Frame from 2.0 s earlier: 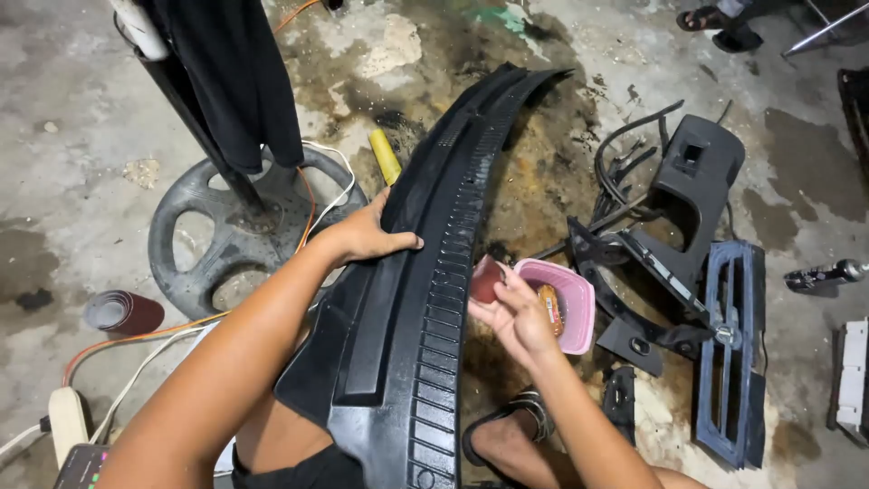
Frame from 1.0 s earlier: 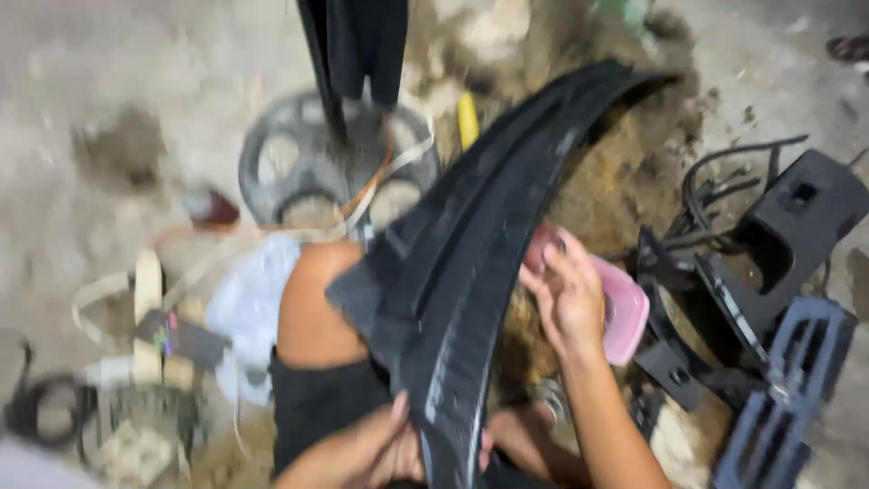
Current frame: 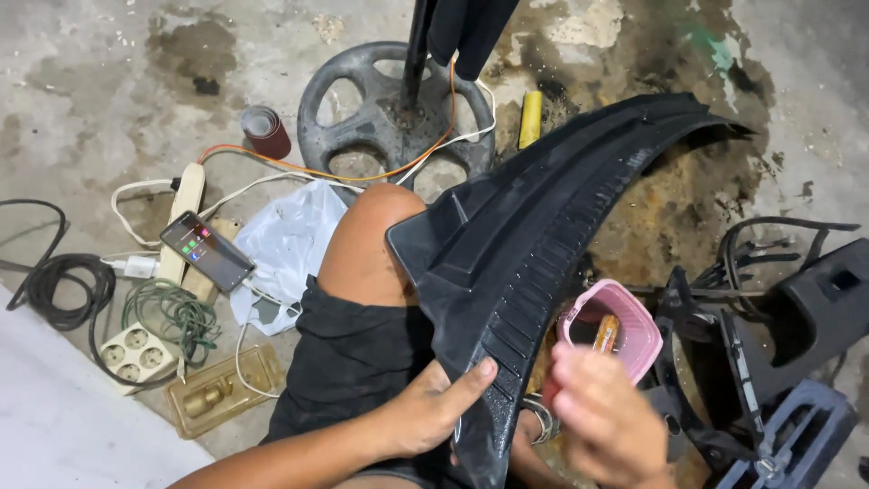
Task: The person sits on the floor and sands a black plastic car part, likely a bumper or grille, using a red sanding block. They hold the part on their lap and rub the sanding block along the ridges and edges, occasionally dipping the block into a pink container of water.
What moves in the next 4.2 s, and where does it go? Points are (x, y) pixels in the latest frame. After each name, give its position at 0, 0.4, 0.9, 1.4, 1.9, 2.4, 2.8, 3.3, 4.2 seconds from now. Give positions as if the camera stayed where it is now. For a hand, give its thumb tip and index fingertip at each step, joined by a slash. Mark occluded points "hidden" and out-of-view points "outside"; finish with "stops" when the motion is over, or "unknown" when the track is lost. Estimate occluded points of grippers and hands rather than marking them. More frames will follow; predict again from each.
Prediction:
long black plastic car cowl panel: (540, 221) (541, 221) (537, 221) (535, 215) (539, 196) (525, 181) (540, 166) (547, 166) (535, 173)
red sandpaper piece: (550, 387) (546, 345) (532, 405) (546, 383) (537, 391) (484, 370) (471, 363) (469, 385) (488, 318)
left hand: (495, 362)/(484, 426) (494, 361)/(495, 409) (495, 368)/(494, 401) (491, 365)/(507, 358) (495, 337)/(508, 313) (469, 301)/(480, 271) (477, 299)/(491, 286) (483, 299)/(495, 291) (462, 316)/(471, 295)
right hand: (571, 407)/(564, 390) (562, 366)/(554, 353) (537, 422)/(542, 415) (559, 405)/(551, 387) (547, 409)/(544, 390) (509, 389)/(494, 368) (478, 407)/(475, 371) (497, 416)/(481, 369) (498, 356)/(488, 325)

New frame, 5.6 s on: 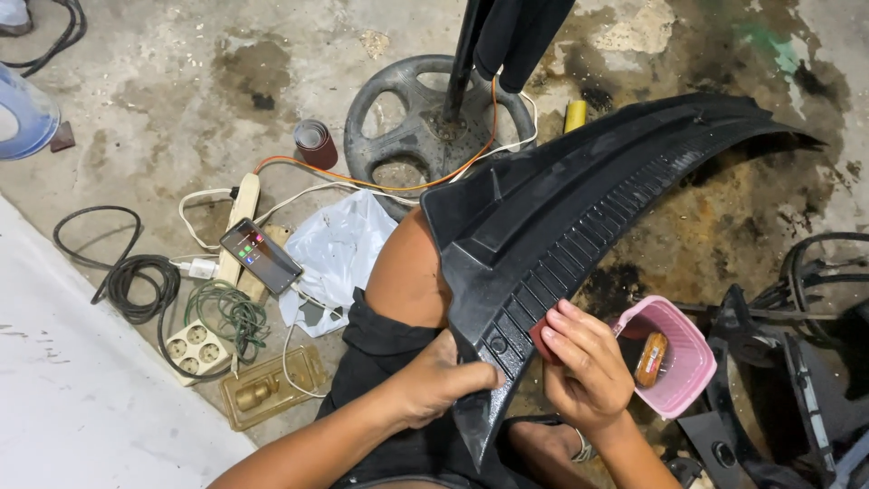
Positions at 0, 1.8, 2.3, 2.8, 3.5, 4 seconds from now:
long black plastic car cowl panel: (570, 193) (620, 210) (634, 194) (644, 182) (631, 191) (627, 185)
red sandpaper piece: (543, 338) (515, 441) hidden hidden (508, 387) (504, 377)
left hand: (501, 375)/(514, 348) (543, 330)/(536, 353) unknown
right hand: (549, 343)/(547, 334) (519, 453)/(528, 419) unknown

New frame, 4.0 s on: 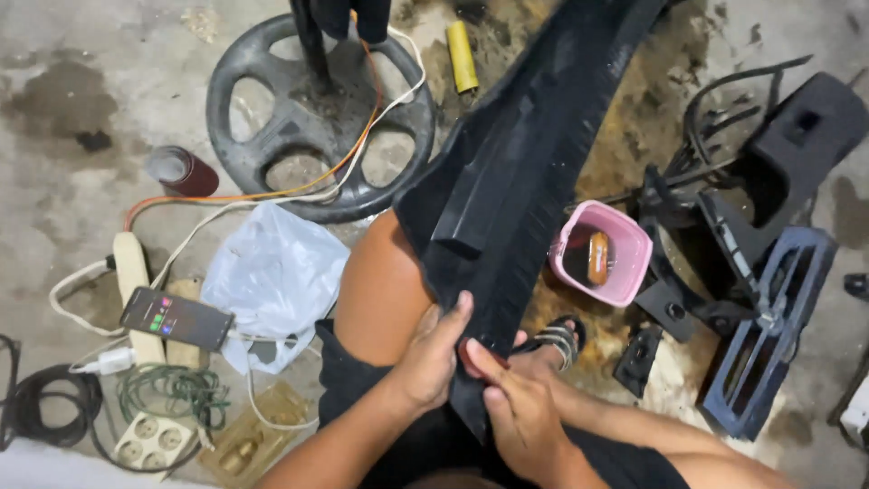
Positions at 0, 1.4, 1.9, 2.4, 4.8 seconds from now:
long black plastic car cowl panel: (530, 133) (519, 150) (505, 146) (507, 142) hidden
red sandpaper piece: (475, 364) (479, 393) (614, 405) (601, 374) (568, 266)
left hand: (467, 294)/(504, 300) (462, 300)/(503, 309) (461, 304)/(473, 302) (468, 307)/(473, 291) unknown
right hand: (490, 390)/(475, 349) (498, 419)/(481, 379) (602, 423)/(559, 418) (617, 386)/(586, 354) (566, 264)/(571, 262)

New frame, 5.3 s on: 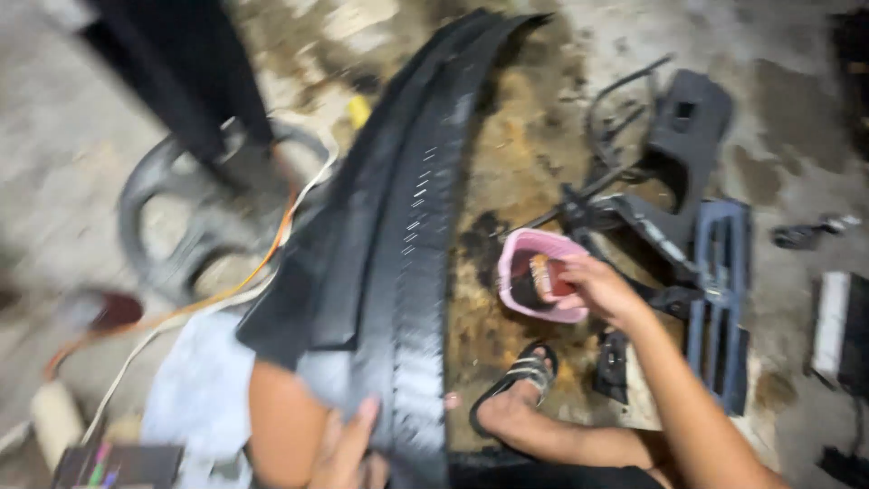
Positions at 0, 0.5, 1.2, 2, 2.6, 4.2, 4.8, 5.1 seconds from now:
long black plastic car cowl panel: (384, 211) (377, 222) (358, 226) (358, 227) (374, 231) (382, 225) (392, 220) (390, 214)
red sandpaper piece: (558, 277) (505, 401) (489, 447) outside outside outside outside outside
left hand: (370, 433)/(374, 398) (393, 391)/(415, 389) (387, 391)/(410, 375) (387, 395)/(415, 377) (394, 396)/(417, 387) (391, 397)/(418, 388) (388, 395)/(407, 384) (387, 396)/(403, 380)
right hand: (562, 278)/(560, 262) (510, 419)/(513, 373) (496, 459)/(516, 433) outside/(464, 479) outside/(450, 485) outside/(409, 469) outside/(419, 474) outside/(425, 471)

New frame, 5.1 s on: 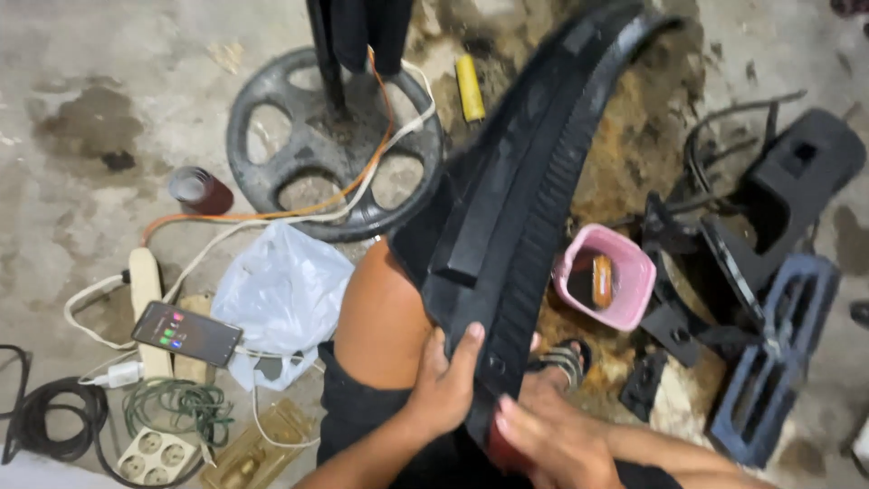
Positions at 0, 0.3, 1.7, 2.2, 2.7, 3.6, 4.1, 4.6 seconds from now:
long black plastic car cowl panel: (516, 166) (519, 180) (508, 177) (512, 175) (509, 179) (514, 168) (510, 185) (497, 171)
red sandpaper piece: (502, 441) (504, 464) (491, 464) (475, 419) (490, 452) (480, 429) (503, 473) hidden
left hand: (471, 329)/(479, 324) (477, 331)/(485, 332) (457, 333)/(460, 332) (462, 332)/(467, 330) (459, 332)/(471, 322) (462, 329)/(467, 327) (458, 335)/(451, 333) (459, 317)/(465, 325)
right hand: (515, 444)/(495, 403) (518, 373)/(528, 362) (518, 454)/(488, 433) (509, 434)/(478, 400) (515, 452)/(487, 419) (511, 423)/(484, 403) (522, 439)/(487, 408) (613, 437)/(600, 414)

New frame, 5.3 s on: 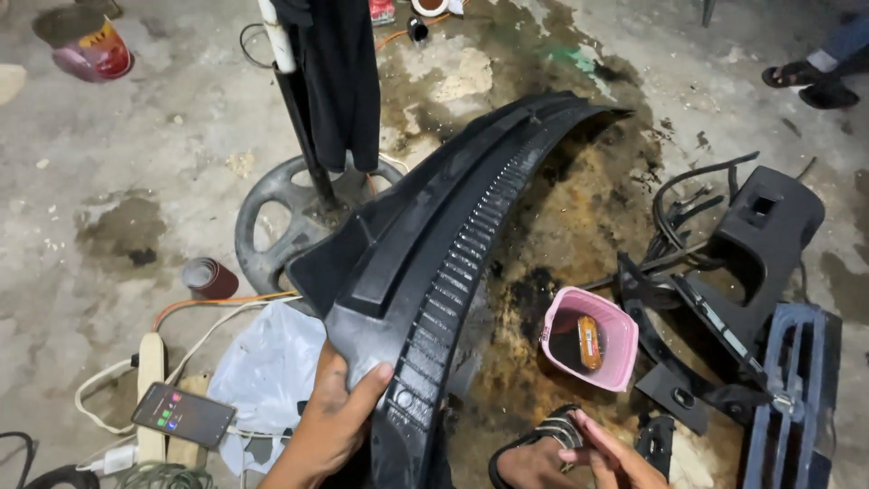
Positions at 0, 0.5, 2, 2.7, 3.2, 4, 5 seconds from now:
long black plastic car cowl panel: (441, 224) (413, 256) (431, 298) (443, 313) (454, 316) (438, 357) (445, 347)
red sandpaper piece: hidden (525, 342) (424, 349) (582, 331) (577, 347) (519, 354) (508, 351)
left hand: (385, 362)/(384, 324) (286, 461)/(301, 417) (437, 276)/(433, 278) (460, 292)/(442, 281) (469, 296)/(450, 279) (471, 322)/(454, 294) (501, 325)/(513, 320)
right hand: (590, 460)/(582, 415) (537, 341)/(521, 329) (435, 348)/(425, 350) (574, 329)/(582, 321) (578, 345)/(580, 344) (516, 357)/(520, 347) (511, 358)/(520, 345)

